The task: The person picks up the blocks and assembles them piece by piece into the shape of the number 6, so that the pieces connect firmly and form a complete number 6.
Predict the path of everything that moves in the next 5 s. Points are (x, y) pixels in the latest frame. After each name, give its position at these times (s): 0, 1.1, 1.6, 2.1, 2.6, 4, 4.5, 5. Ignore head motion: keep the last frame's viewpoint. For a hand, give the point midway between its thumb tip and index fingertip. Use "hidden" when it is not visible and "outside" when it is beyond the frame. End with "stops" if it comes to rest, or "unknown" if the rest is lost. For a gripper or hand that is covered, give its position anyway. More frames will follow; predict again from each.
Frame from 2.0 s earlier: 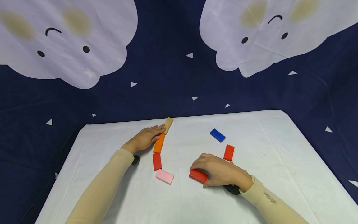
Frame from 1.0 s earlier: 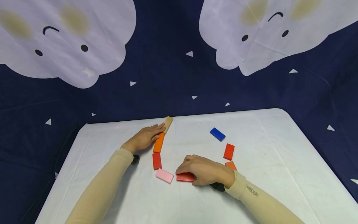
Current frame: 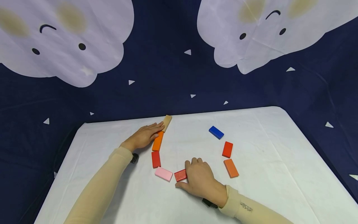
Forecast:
right hand: (183, 178) (181, 177) (181, 175) (181, 175) (186, 167) (227, 166) (229, 168) (230, 169)

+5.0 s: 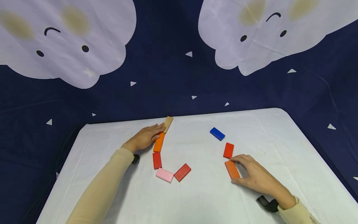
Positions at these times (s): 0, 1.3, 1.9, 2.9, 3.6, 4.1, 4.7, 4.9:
salmon-orange rectangular block: (232, 170) (230, 164) (221, 159) (208, 155) (200, 155) (197, 156) (193, 157) (193, 157)
right hand: (231, 171) (229, 166) (220, 160) (208, 155) (199, 156) (195, 156) (192, 158) (192, 158)

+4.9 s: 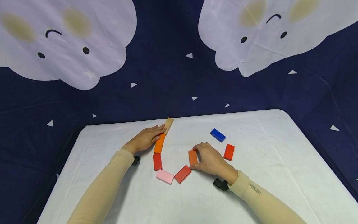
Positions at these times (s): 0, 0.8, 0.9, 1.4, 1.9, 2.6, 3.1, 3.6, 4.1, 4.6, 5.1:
right hand: (192, 159) (195, 162) (195, 162) (195, 163) (198, 160) (217, 153) (227, 152) stops

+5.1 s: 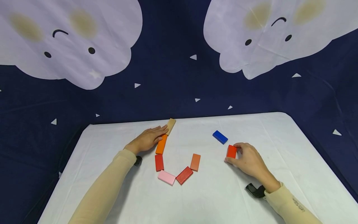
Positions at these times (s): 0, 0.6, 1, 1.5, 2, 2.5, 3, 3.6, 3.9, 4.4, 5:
red rectangular block: (232, 152) (224, 148) (217, 146) (209, 145) (201, 145) (196, 145) (194, 145) (193, 145) stops
right hand: (231, 153) (224, 149) (217, 147) (209, 146) (199, 146) (195, 145) (193, 145) stops

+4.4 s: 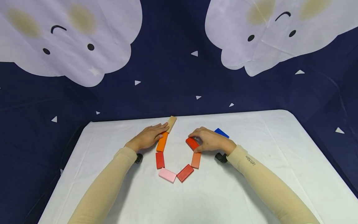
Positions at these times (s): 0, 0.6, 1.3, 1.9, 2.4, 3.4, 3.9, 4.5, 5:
blue rectangular block: (222, 133) (222, 133) (222, 133) (222, 133) (221, 135) (222, 135) (220, 134) (211, 134) (200, 138)
right hand: (192, 144) (191, 145) (199, 140) (217, 135) (222, 134) (223, 135) (221, 134) (211, 134) (199, 137)

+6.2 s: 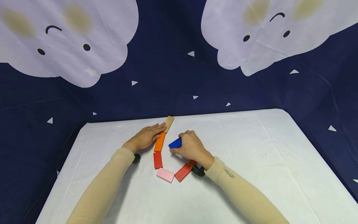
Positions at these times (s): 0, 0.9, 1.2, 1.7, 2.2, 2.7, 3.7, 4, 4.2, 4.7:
red rectangular block: (191, 145) (191, 145) (191, 145) (191, 145) (190, 144) (190, 144) (186, 145) stops
blue rectangular block: (176, 144) (170, 147) stops
right hand: (175, 144) (170, 149) (169, 151) (168, 151) (178, 138) (190, 139) (185, 145) (184, 146) (185, 145) (195, 154)

